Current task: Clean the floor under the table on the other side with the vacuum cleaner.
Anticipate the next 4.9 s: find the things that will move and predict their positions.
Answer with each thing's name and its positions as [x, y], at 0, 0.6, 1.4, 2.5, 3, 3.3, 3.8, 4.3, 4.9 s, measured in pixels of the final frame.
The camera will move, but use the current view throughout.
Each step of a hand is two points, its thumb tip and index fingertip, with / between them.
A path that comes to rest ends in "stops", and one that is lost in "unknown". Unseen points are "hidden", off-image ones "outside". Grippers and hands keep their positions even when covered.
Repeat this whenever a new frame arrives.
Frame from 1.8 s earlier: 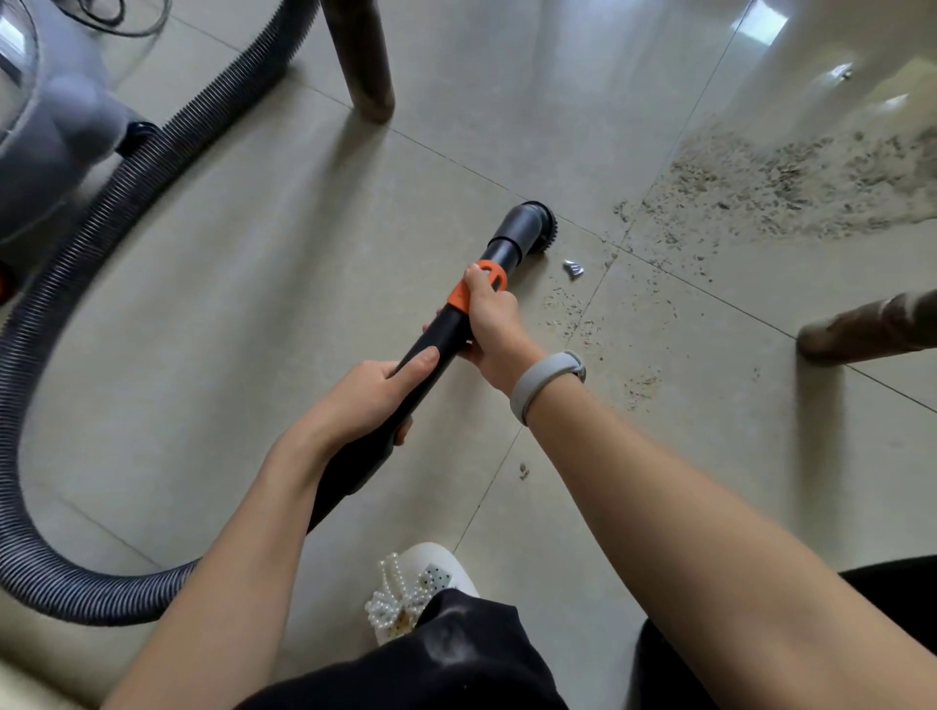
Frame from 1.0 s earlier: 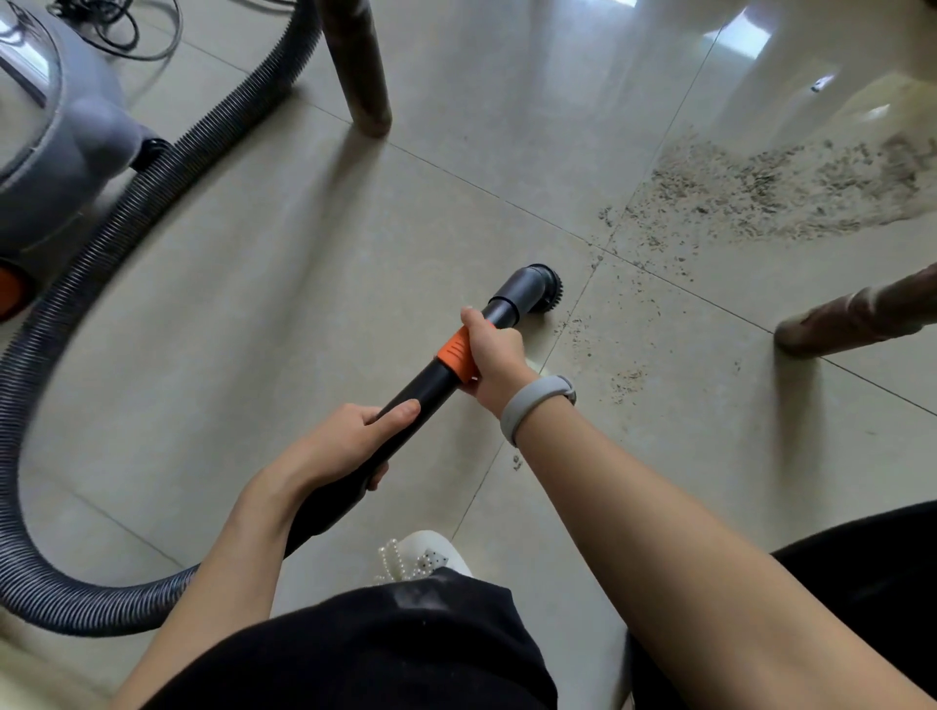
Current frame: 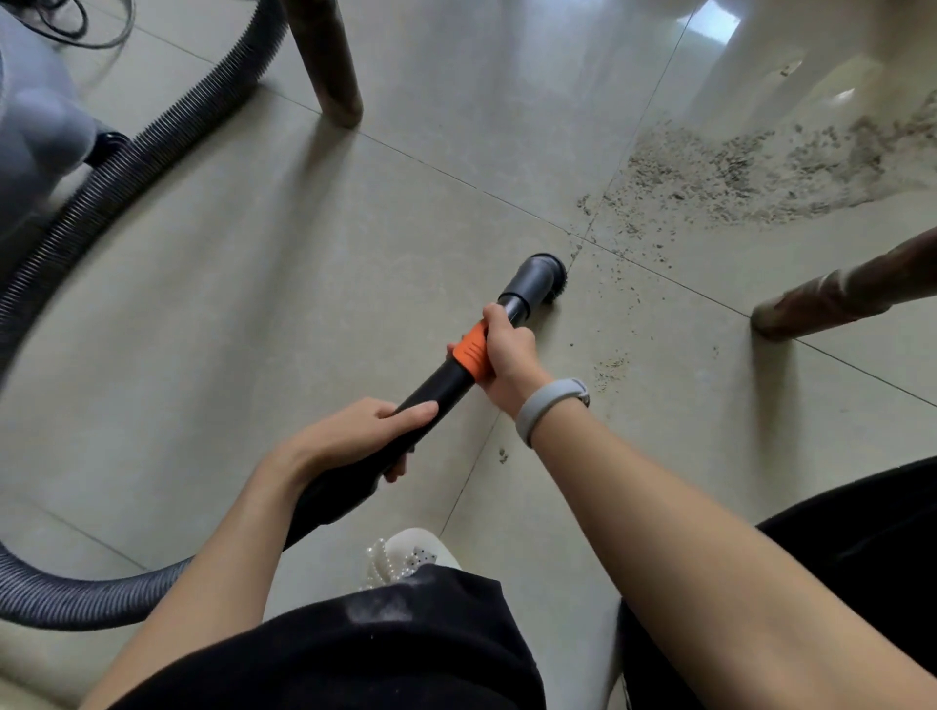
black vacuum wand with orange collar, brush nozzle and hose: [464, 363] [474, 394] [417, 430] [367, 493] [342, 485] [347, 473] [360, 473] [357, 478] [372, 482]
left hand: [444, 404]/[415, 445] [463, 401]/[452, 446] [441, 434]/[429, 438] [392, 505]/[387, 498] [363, 498]/[361, 486] [357, 494]/[355, 485] [369, 488]/[329, 493] [370, 495]/[329, 495] [388, 495]/[348, 499]
right hand: [479, 312]/[479, 329] [508, 324]/[498, 348] [523, 383]/[507, 388] [526, 489]/[568, 433] [523, 460]/[541, 400] [489, 435]/[474, 390] [493, 456]/[490, 417] [496, 468]/[495, 430] [509, 459]/[506, 419]

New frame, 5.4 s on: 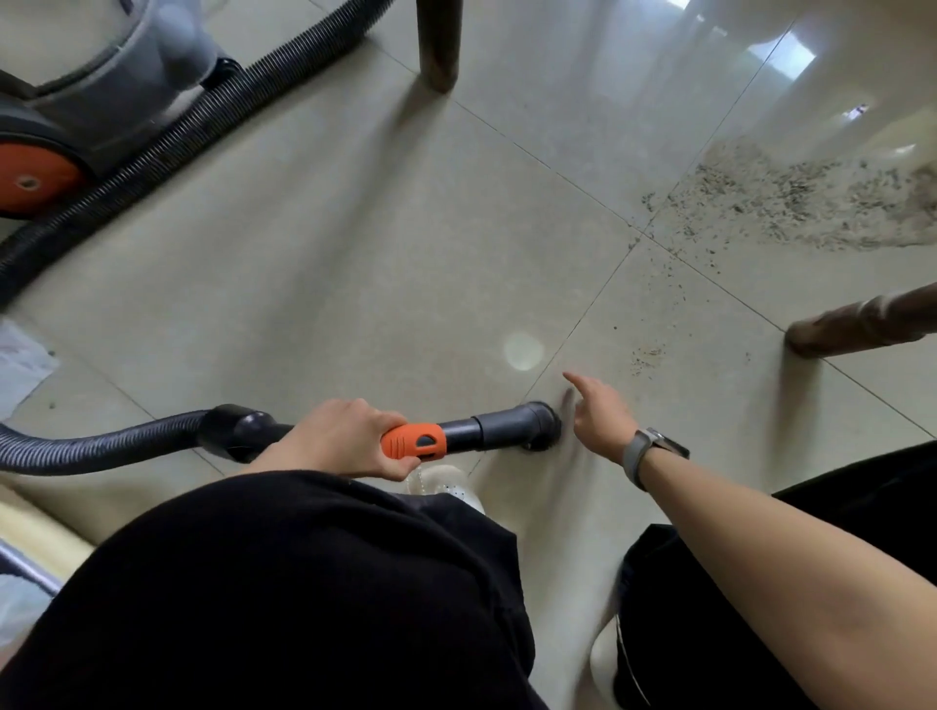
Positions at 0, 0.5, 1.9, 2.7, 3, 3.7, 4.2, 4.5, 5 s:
black vacuum wand with orange collar, brush nozzle and hose: [404, 441] [406, 433] [421, 425] [431, 375] [459, 379] [531, 423] [437, 412] [452, 390] [515, 387]
left hand: [419, 454]/[407, 434] [416, 451]/[395, 434] [431, 436]/[429, 401] [444, 386]/[424, 362] [472, 388]/[446, 365] [551, 443]/[517, 423] [461, 432]/[441, 426] [476, 406]/[448, 406] [540, 408]/[505, 403]
right hand: [580, 410]/[567, 371] [592, 442]/[594, 392] [534, 396]/[543, 419] [549, 333]/[549, 343] [574, 358]/[561, 371] [600, 396]/[594, 405] [509, 368]/[507, 380] [522, 341]/[521, 353] [588, 357]/[581, 369]

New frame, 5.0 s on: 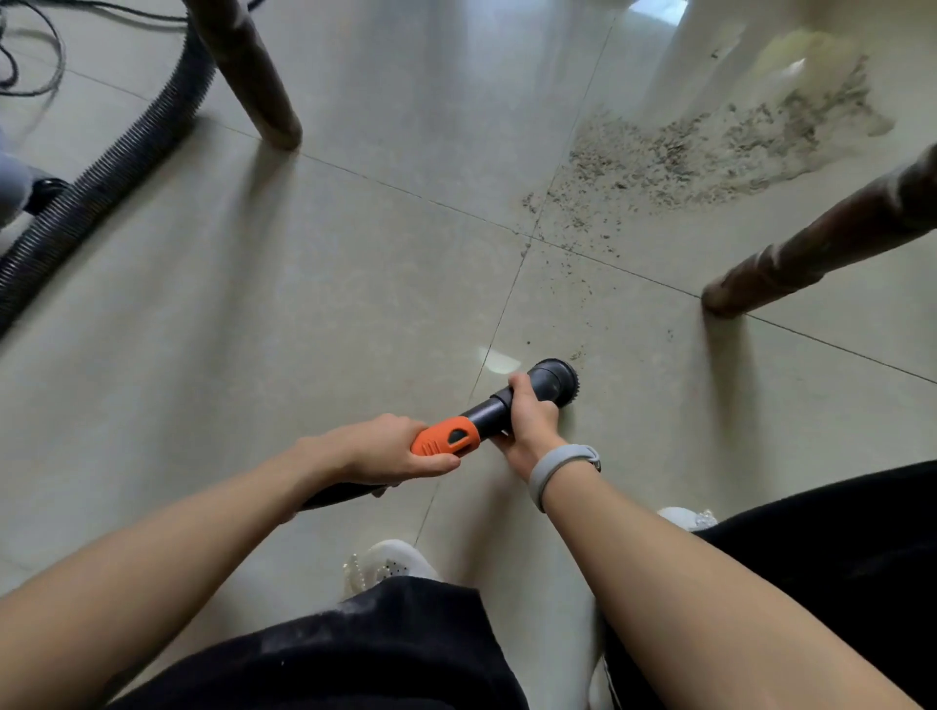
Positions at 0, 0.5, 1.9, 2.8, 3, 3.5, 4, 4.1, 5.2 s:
black vacuum wand with orange collar, brush nozzle and hose: [435, 441] [482, 427] [477, 427] [649, 432] [730, 459] [699, 431] [719, 401] [710, 374] [721, 406]
left hand: [458, 461]/[425, 462] [507, 444]/[471, 445] [500, 431]/[476, 437] [676, 453]/[633, 441] [695, 474]/[656, 467] [683, 450]/[647, 451] [708, 405]/[659, 393] [704, 378]/[653, 369] [717, 395]/[659, 386]
right hand: [504, 385]/[506, 395] [550, 369]/[547, 411] [528, 348]/[521, 365] [723, 390]/[709, 401] [802, 408]/[772, 422] [772, 372]/[738, 390] [802, 372]/[760, 383] [790, 347]/[754, 358] [791, 397]/[760, 399]

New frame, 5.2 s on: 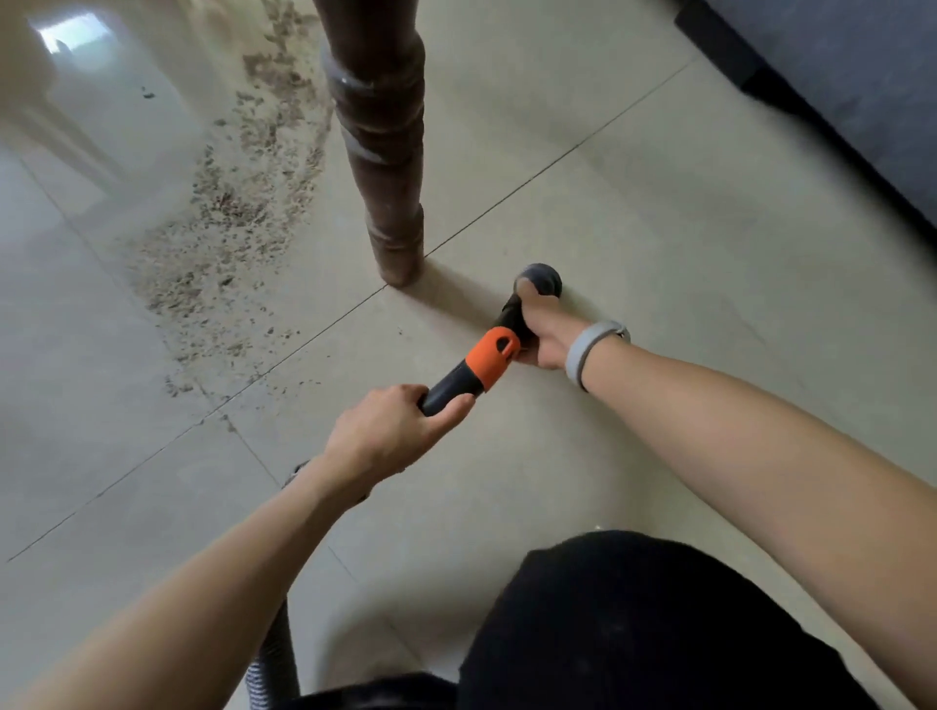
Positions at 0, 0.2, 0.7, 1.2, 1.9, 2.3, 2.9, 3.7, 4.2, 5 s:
black vacuum wand with orange collar, brush nozzle and hose: [485, 363] [471, 319] [479, 347] [607, 415] [659, 370] [680, 451] [460, 504] [380, 562] [316, 576] [378, 445]
left hand: [467, 387]/[433, 424] [462, 351]/[429, 387] [473, 375]/[440, 405] [584, 436]/[533, 438] [656, 395]/[598, 404] [664, 458]/[611, 441] [478, 531]/[422, 542] [397, 577]/[363, 609] [324, 591]/[283, 637] [381, 493]/[362, 500]
right hand: [511, 287]/[500, 310] [498, 245]/[485, 269] [513, 257]/[500, 282] [653, 353]/[639, 370] [709, 313]/[680, 331] [747, 417]/[713, 426] [530, 432]/[505, 460] [428, 443]/[419, 483] [361, 453]/[360, 480] [366, 331]/[377, 356]

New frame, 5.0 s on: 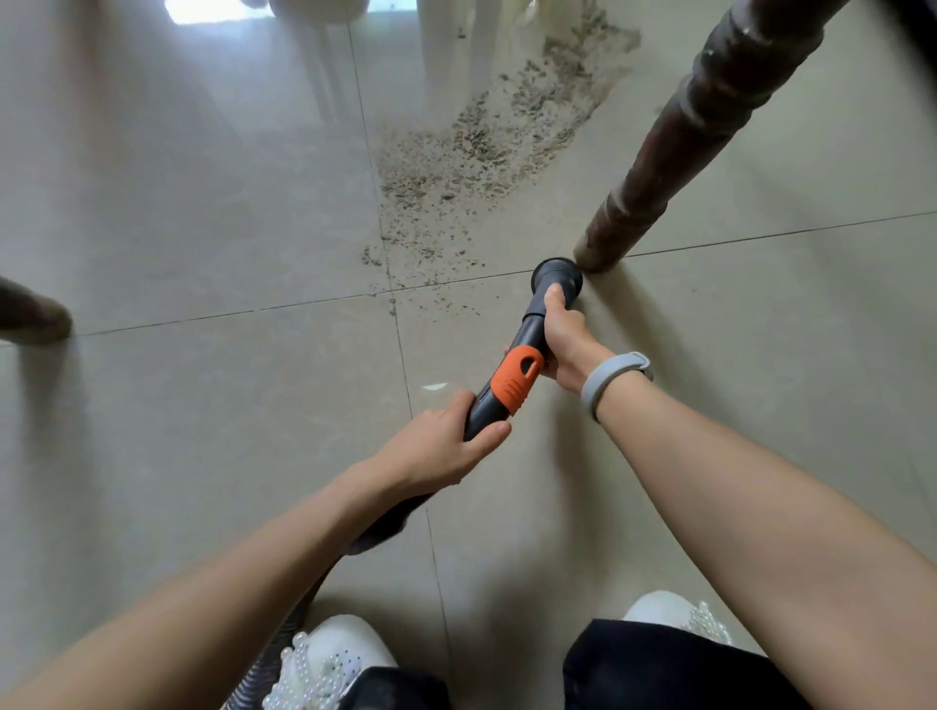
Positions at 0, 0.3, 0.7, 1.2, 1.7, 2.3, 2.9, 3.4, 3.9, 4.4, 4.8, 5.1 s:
black vacuum wand with orange collar, brush nozzle and hose: [509, 386] [489, 414] [438, 435] [368, 450] [338, 433] [314, 397] [323, 334] [332, 408] [404, 372] [398, 367] [363, 356] [424, 334]
left hand: [507, 423]/[480, 423] [486, 430]/[468, 460] [442, 429]/[436, 467] [366, 444]/[358, 488] [332, 425]/[333, 469] [303, 420]/[312, 468] [310, 381]/[319, 433] [311, 449]/[309, 505] [384, 409]/[370, 455] [384, 407]/[376, 454] [356, 396]/[348, 443] [414, 368]/[400, 416]
right hand: [548, 286]/[535, 317] [518, 306]/[506, 341] [461, 323]/[454, 362] [381, 331]/[395, 369] [337, 311]/[358, 351] [302, 300]/[307, 336] [320, 267]/[324, 294] [339, 330]/[337, 364] [412, 304]/[411, 335] [394, 304]/[396, 330] [353, 295]/[359, 321] [423, 275]/[427, 302]

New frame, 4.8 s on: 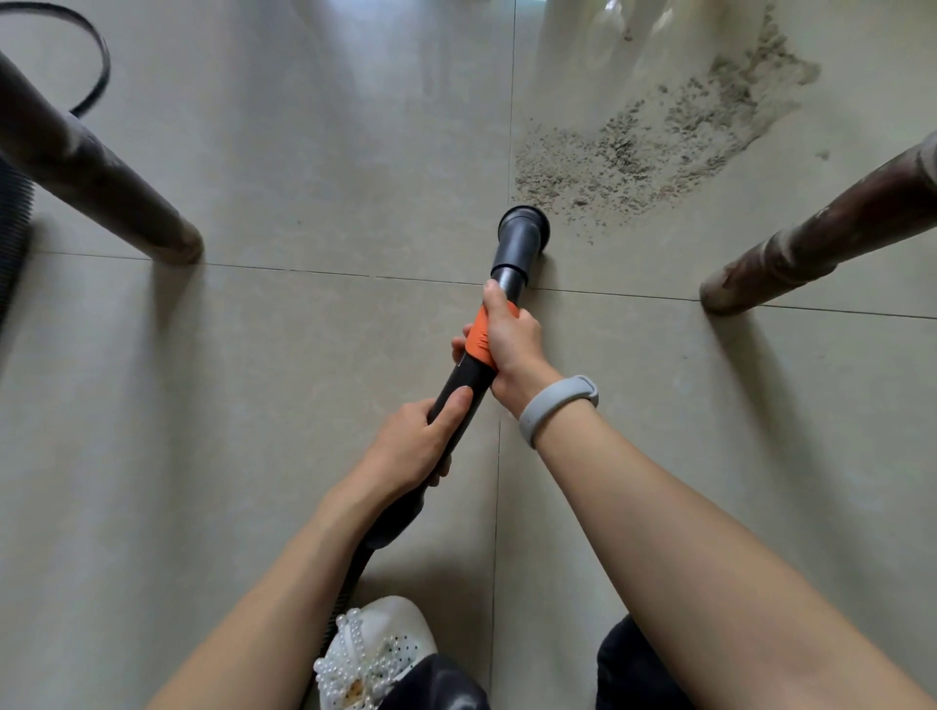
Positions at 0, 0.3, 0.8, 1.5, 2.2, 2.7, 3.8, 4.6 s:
black vacuum wand with orange collar, brush nozzle and hose: [480, 348] [545, 341] [499, 376] [474, 295] [374, 310] [317, 350] [482, 161] [493, 184]
left hand: [466, 388]/[448, 432] [531, 373]/[502, 417] [485, 423]/[462, 458] [456, 370]/[442, 406] [368, 379]/[370, 424] [315, 427]/[322, 471] [486, 206]/[469, 248] [477, 245]/[455, 276]
right hand: [482, 285]/[482, 312] [555, 280]/[553, 309] [503, 312]/[498, 336] [473, 237]/[476, 265] [353, 260]/[367, 271] [287, 300]/[306, 312] [471, 115]/[482, 150] [478, 146]/[485, 185]

